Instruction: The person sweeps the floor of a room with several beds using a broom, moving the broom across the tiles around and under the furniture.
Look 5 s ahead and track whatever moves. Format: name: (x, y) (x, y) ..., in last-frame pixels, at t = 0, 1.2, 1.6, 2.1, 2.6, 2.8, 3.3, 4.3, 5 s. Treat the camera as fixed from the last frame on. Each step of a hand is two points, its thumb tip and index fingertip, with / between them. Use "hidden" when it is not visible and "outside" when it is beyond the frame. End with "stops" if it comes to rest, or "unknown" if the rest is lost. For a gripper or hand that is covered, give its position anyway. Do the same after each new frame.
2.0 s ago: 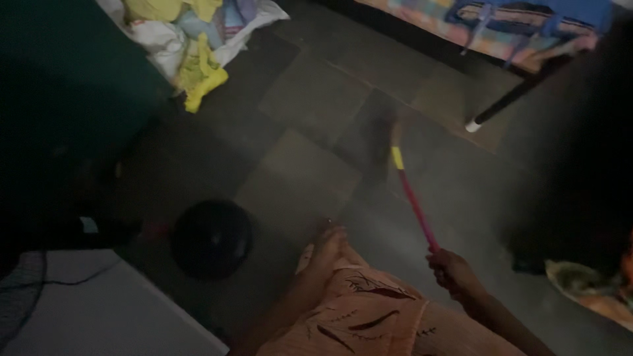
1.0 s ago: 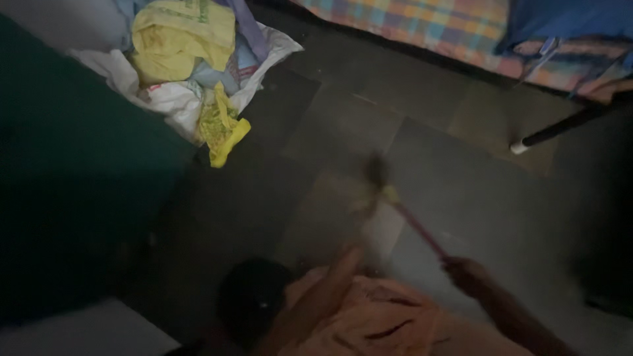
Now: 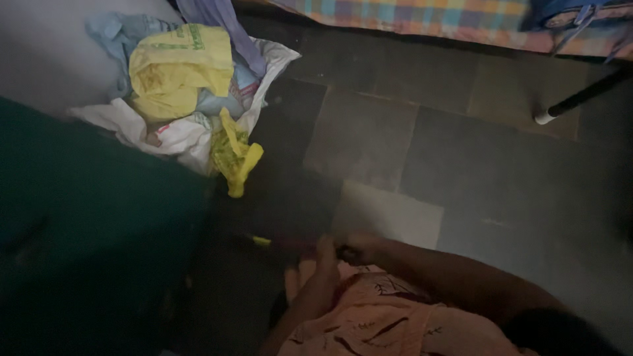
broom with red and yellow handle: (281, 244) (292, 84) (380, 51) (502, 99) (379, 62) (404, 102) (574, 173) outside outside
left hand: (336, 236)/(343, 239) (330, 116)/(336, 128) (355, 100)/(358, 104) (390, 119)/(392, 127) (401, 129)/(393, 146) (408, 144)/(401, 157) (454, 173)/(451, 178) (553, 230)/(550, 235) (604, 165)/(599, 171)
right hand: (335, 240)/(337, 247) (332, 111)/(326, 119) (393, 93)/(388, 95) (445, 123)/(443, 125) (393, 128)/(391, 137) (416, 158)/(411, 160) (484, 207)/(494, 213) (578, 322)/(582, 326) (598, 183)/(601, 183)

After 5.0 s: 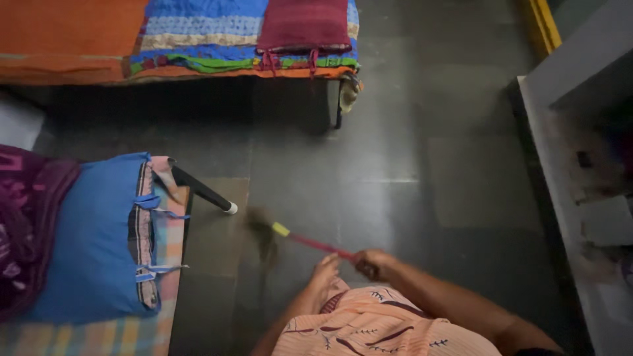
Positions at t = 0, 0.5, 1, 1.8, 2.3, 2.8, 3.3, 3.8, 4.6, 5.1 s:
broom with red and yellow handle: (299, 239) (359, 162) (267, 179) (293, 109) (392, 100) (428, 130) (386, 28) (402, 98) (432, 29) (444, 35)
left hand: (339, 258)/(338, 252) (331, 237)/(335, 234) (307, 204)/(312, 206) (309, 148)/(315, 153) (347, 133)/(352, 139) (362, 98)/(365, 104) (358, 86)/(362, 92) (360, 85)/(363, 92) (371, 49)/(374, 55) (399, 45)/(401, 51)
right hand: (353, 260)/(355, 260) (398, 231)/(399, 229) (309, 204)/(321, 196) (334, 141)/(335, 143) (399, 149)/(403, 154) (395, 154)/(390, 161) (388, 69)/(387, 69) (373, 126)/(369, 130) (411, 72)/(408, 72) (427, 57)/(430, 59)

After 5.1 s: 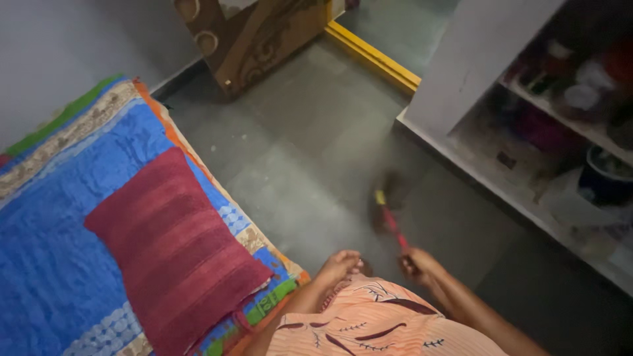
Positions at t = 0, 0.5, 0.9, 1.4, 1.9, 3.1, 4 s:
broom with red and yellow handle: (388, 216) (387, 121) (349, 102) (320, 216) (291, 124) (291, 141) (361, 90)
left hand: (355, 259)/(357, 256) (328, 235)/(330, 232) (335, 194)/(335, 193) (355, 211)/(359, 210) (332, 204)/(334, 202) (307, 175)/(311, 174) (324, 138)/(329, 138)
right hand: (396, 251)/(405, 257) (389, 182)/(391, 181) (391, 151)/(393, 153) (400, 214)/(390, 209) (344, 181)/(340, 162) (371, 172)/(368, 166) (384, 144)/(385, 145)

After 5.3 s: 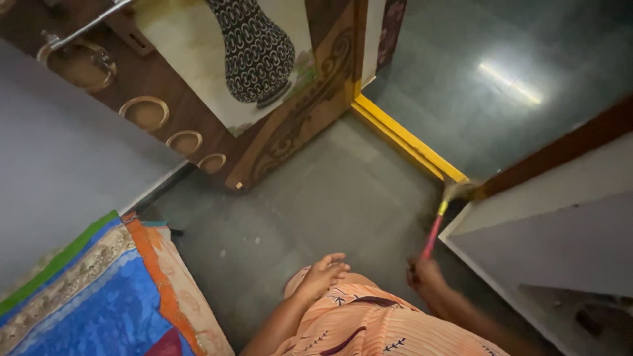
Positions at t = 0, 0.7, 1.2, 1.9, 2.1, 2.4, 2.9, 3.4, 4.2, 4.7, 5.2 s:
broom with red and yellow handle: (437, 223) (400, 149) (338, 193) (313, 259) (300, 246) (371, 267) (318, 318) (252, 320) (224, 211) (277, 344) (238, 255)
left hand: (341, 265)/(343, 258) (347, 261)/(349, 253) (343, 287)/(345, 277) (338, 334)/(341, 321) (338, 340)/(342, 326) outside/(348, 342) outside (289, 330)/(292, 318) (273, 271)/(277, 268) (282, 290)/(283, 288) (339, 348)/(337, 342)
right hand: (410, 257)/(414, 263) (421, 207)/(426, 197) (369, 227)/(369, 227) (340, 274)/(343, 277) (340, 270)/(348, 274) (411, 317)/(418, 321) (351, 351)/outside (344, 331)/(331, 318) (287, 220)/(276, 211) (291, 288)/(296, 289) (280, 281)/(286, 278)

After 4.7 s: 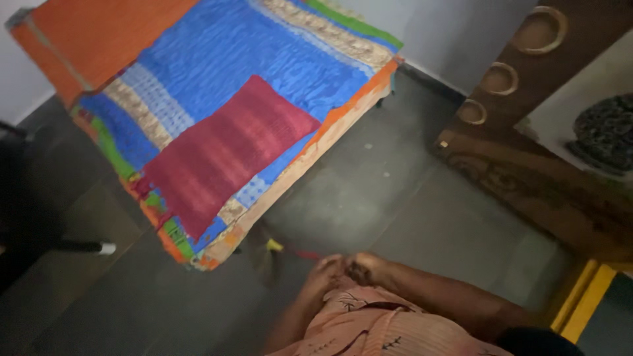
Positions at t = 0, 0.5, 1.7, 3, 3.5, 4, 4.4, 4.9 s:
broom with red and yellow handle: (294, 252) (374, 208) outside outside outside outside outside outside
left hand: (342, 263)/(343, 260) (291, 324)/(296, 319) outside outside outside outside outside outside
right hand: (344, 261)/(344, 268) (350, 254)/(354, 261) outside outside outside outside outside outside

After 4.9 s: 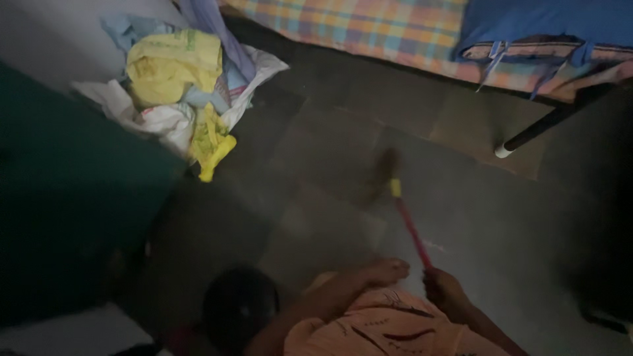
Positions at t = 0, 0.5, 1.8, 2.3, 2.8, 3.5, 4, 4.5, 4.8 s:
broom with red and yellow handle: (403, 211) (365, 179) (345, 108) (240, 79) (357, 45) (373, 76) (329, 76) (464, 165) (481, 172)
left hand: (406, 271)/(406, 268) (357, 232)/(359, 229) (297, 157)/(301, 159) (271, 110)/(276, 112) (296, 85)/(302, 89) (323, 97)/(329, 100) (337, 89)/(343, 94) (338, 107)/(340, 113) (359, 124)/(361, 130)
right hand: (427, 267)/(424, 273) (388, 253)/(391, 253) (343, 163)/(339, 168) (260, 100)/(262, 110) (362, 84)/(359, 86) (326, 130)/(337, 129) (335, 121)/(330, 121) (428, 179)/(426, 180) (403, 201)/(417, 203)

